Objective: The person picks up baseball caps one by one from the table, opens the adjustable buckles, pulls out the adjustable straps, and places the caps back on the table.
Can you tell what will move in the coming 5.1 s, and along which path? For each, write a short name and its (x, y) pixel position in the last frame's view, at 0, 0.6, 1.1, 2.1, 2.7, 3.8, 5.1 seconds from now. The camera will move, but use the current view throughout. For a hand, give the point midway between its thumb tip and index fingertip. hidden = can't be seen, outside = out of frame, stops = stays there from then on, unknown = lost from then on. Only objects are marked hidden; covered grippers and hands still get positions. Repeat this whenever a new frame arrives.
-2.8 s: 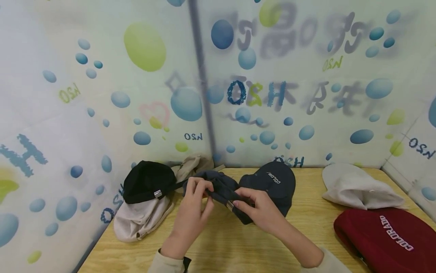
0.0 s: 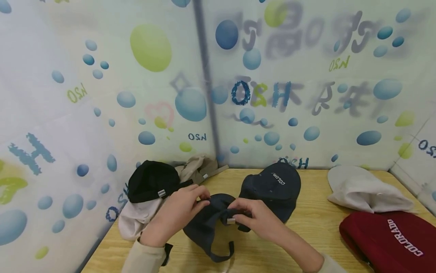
navy cap with white scribble logo: (211, 220) (222, 217) (218, 214) (219, 202) (217, 196) (217, 193) (215, 199)
dark red Colorado cap: (391, 241) (391, 241) (391, 241) (391, 241) (391, 241) (391, 241) (368, 242)
left hand: (205, 202) (205, 194) (203, 195) (201, 195) (199, 190) (196, 183) (199, 187)
right hand: (226, 214) (242, 197) (250, 198) (285, 203) (325, 210) (359, 241) (349, 226)

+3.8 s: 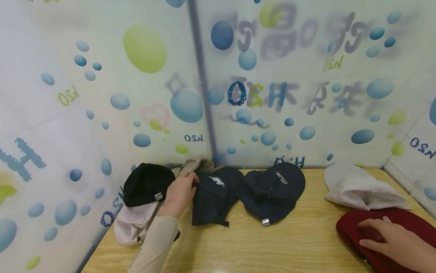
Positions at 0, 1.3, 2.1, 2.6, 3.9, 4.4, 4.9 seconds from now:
navy cap with white scribble logo: (217, 196) (214, 205) stops
dark red Colorado cap: (387, 239) (366, 240) (330, 232) (312, 226) (275, 174) (261, 172) (261, 182)
left hand: (193, 185) (197, 189) (204, 190) (220, 198) (224, 179) (226, 169) (233, 182)
right hand: (355, 238) (346, 224) (319, 205) (300, 197) (267, 140) (251, 144) (249, 157)

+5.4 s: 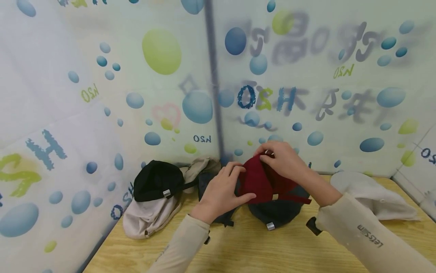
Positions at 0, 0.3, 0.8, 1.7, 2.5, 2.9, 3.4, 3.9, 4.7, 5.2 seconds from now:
dark red Colorado cap: (268, 179) (266, 180) (264, 180) (260, 178) (257, 175) (257, 175) (255, 174) (256, 174) (247, 173) (241, 173)
left hand: (246, 183) (243, 187) (240, 182) (237, 178) (234, 175) (233, 175) (231, 175) (232, 175) (233, 178) (242, 187)
right hand: (254, 157) (251, 157) (252, 158) (259, 159) (255, 169) (257, 171) (258, 184) (261, 184) (256, 183) (251, 182)

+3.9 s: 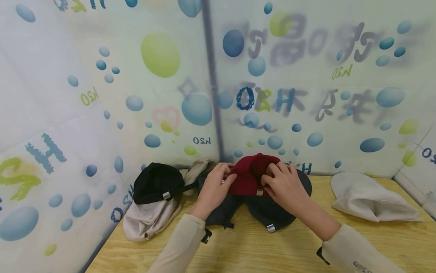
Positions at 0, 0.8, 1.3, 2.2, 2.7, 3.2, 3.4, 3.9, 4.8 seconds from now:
dark red Colorado cap: (255, 175) (246, 174) (240, 174) (239, 176) stops
left hand: (231, 177) (232, 179) (241, 188) (235, 186) (237, 186) (237, 188) (239, 189) stops
right hand: (260, 185) (255, 184) (250, 183) (247, 186) (244, 188) (246, 186) stops

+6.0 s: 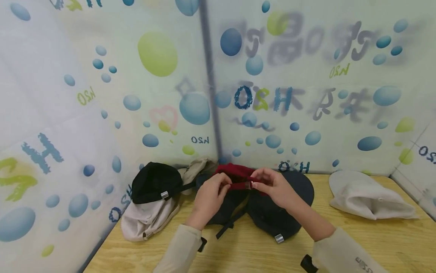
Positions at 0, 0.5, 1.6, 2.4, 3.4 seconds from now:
dark red Colorado cap: (238, 177) (238, 180) (254, 184) (288, 164) (317, 187)
left hand: (227, 186) (215, 180) (222, 184) (229, 193) (232, 196)
right hand: (249, 182) (250, 180) (247, 159) (290, 135) (314, 164)

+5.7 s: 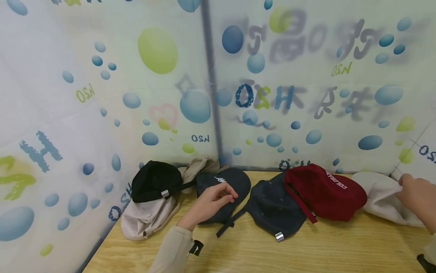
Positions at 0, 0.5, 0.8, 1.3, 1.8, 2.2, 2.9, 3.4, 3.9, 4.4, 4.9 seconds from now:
off-white baseball cap: hidden hidden hidden (363, 157) (316, 154) (296, 170) (294, 180) (277, 170) (256, 167) (253, 167) (247, 168)
left hand: (232, 198) (232, 197) (233, 196) (241, 190) (257, 168) (277, 167) (262, 179) (255, 176) (246, 176) (241, 176) (247, 186)

